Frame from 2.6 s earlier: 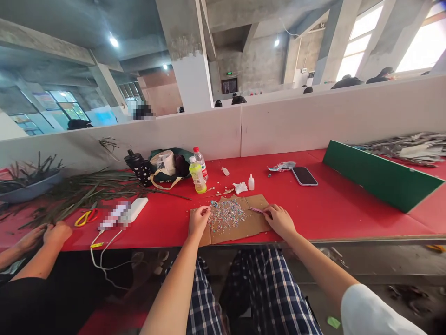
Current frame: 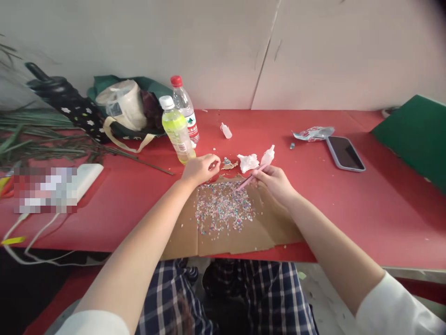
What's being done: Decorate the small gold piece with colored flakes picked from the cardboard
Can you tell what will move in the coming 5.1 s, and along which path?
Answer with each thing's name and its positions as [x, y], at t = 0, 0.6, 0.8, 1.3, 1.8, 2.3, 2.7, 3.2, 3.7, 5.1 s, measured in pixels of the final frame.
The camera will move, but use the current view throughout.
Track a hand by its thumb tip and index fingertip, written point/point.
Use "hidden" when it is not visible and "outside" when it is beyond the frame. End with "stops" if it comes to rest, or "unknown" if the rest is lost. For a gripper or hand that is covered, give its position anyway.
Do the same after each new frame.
pink tweezers: [251, 178] [254, 181] [252, 182] [250, 187] [250, 192] [247, 195] [247, 196] [242, 207] [248, 195] [250, 197]
left hand: [219, 164]/[218, 164] [222, 171]/[222, 172] [222, 172]/[222, 173] [222, 173]/[223, 175] stops
right hand: [251, 169]/[253, 177] [248, 180]/[249, 184] [249, 179]/[247, 184] [246, 185]/[245, 189] [243, 192]/[243, 193] [240, 196]/[238, 198] [239, 198]/[236, 199] [237, 208]/[234, 207] [239, 200]/[236, 200] [243, 199]/[241, 200]

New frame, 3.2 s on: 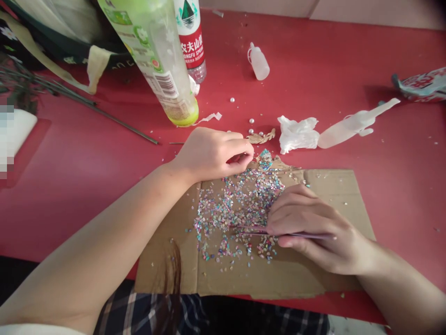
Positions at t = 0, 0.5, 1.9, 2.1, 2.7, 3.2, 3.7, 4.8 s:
pink tweezers: [287, 234] [304, 213] [309, 220] [313, 217] [308, 225] [307, 222] [310, 225] [324, 221]
left hand: [246, 152]/[245, 158] [245, 152]/[245, 157] [245, 152]/[244, 157] [246, 152]/[244, 157] [247, 152]/[244, 157] [257, 169]/[248, 166] stops
right hand: [279, 240]/[272, 234] [283, 220]/[277, 219] [295, 224]/[288, 223] [298, 220]/[291, 220] [279, 225]/[290, 227] [276, 223]/[268, 220] [274, 219]/[270, 222] [286, 213]/[283, 221]

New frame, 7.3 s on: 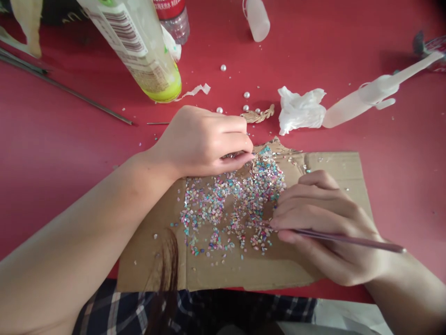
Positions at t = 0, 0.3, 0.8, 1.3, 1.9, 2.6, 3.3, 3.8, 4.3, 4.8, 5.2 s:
pink tweezers: [332, 237] [327, 247] [331, 244] [322, 232] [280, 258] [302, 223] [293, 243] [290, 243] [291, 231] [296, 230] [291, 244]
right hand: [282, 227]/[283, 235] [279, 236]/[280, 241] [272, 231]/[268, 231] [272, 220]/[268, 221] [253, 239]/[237, 228] [271, 201]/[257, 193] [265, 221]/[247, 212] [266, 222]/[248, 213] [265, 216]/[248, 207] [267, 215]/[251, 211] [268, 225]/[251, 220]

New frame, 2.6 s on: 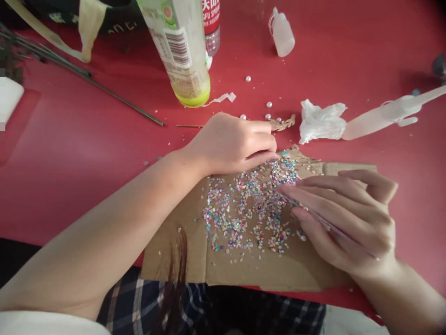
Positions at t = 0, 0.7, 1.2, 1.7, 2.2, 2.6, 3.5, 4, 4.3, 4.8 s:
pink tweezers: [326, 223] [317, 241] [314, 242] [315, 231] [320, 230] [315, 243] [293, 250] [271, 229] [285, 237] [321, 277]
right hand: [294, 203]/[282, 193] [288, 220]/[271, 210] [288, 221]/[272, 212] [287, 216]/[272, 206] [289, 215]/[275, 210] [291, 224]/[274, 218] [276, 236]/[257, 221] [265, 222]/[246, 205] [273, 230]/[252, 214] [295, 264]/[265, 252]

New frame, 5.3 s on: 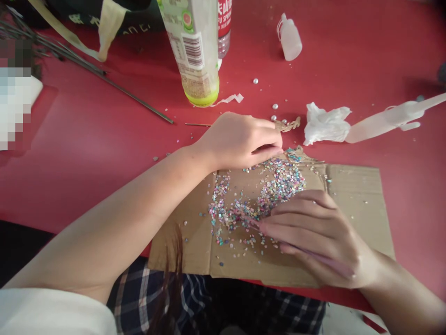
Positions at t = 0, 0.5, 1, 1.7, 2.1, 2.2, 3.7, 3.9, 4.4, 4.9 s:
pink tweezers: [300, 248] [315, 243] [323, 236] [333, 228] [323, 232] [316, 232] [344, 238] [350, 234] [352, 226] [364, 228]
right hand: [284, 239]/[264, 228] [287, 235]/[270, 225] [291, 230]/[277, 224] [293, 219]/[279, 215] [289, 218]/[277, 213] [289, 215]/[277, 212] [314, 217]/[297, 218] [313, 223]/[295, 222] [318, 213]/[302, 214] [321, 211]/[308, 212]

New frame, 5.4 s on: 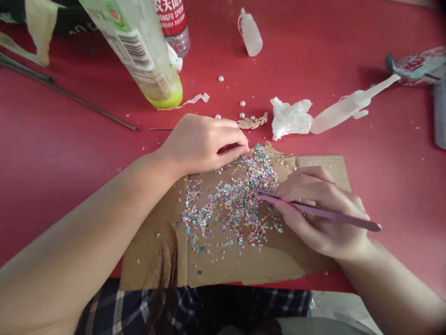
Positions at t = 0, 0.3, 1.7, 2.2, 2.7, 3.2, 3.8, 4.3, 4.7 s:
pink tweezers: [318, 211] [311, 208] [312, 212] [309, 208] [310, 208] [307, 205] [345, 229] [412, 218] [399, 215]
left hand: [248, 147]/[241, 150] [248, 147]/[241, 149] [249, 148]/[240, 151] [249, 148]/[240, 151] [249, 148]/[239, 151] [249, 148]/[241, 151] [247, 148]/[240, 152] [244, 156]/[274, 160] [242, 154]/[278, 159]
right hand: [276, 200]/[277, 206] [279, 197]/[275, 199] [275, 204]/[269, 207] [275, 202]/[268, 205] [275, 203]/[267, 206] [274, 201]/[266, 204] [301, 208]/[291, 213] [347, 196]/[335, 199] [336, 194]/[327, 194]

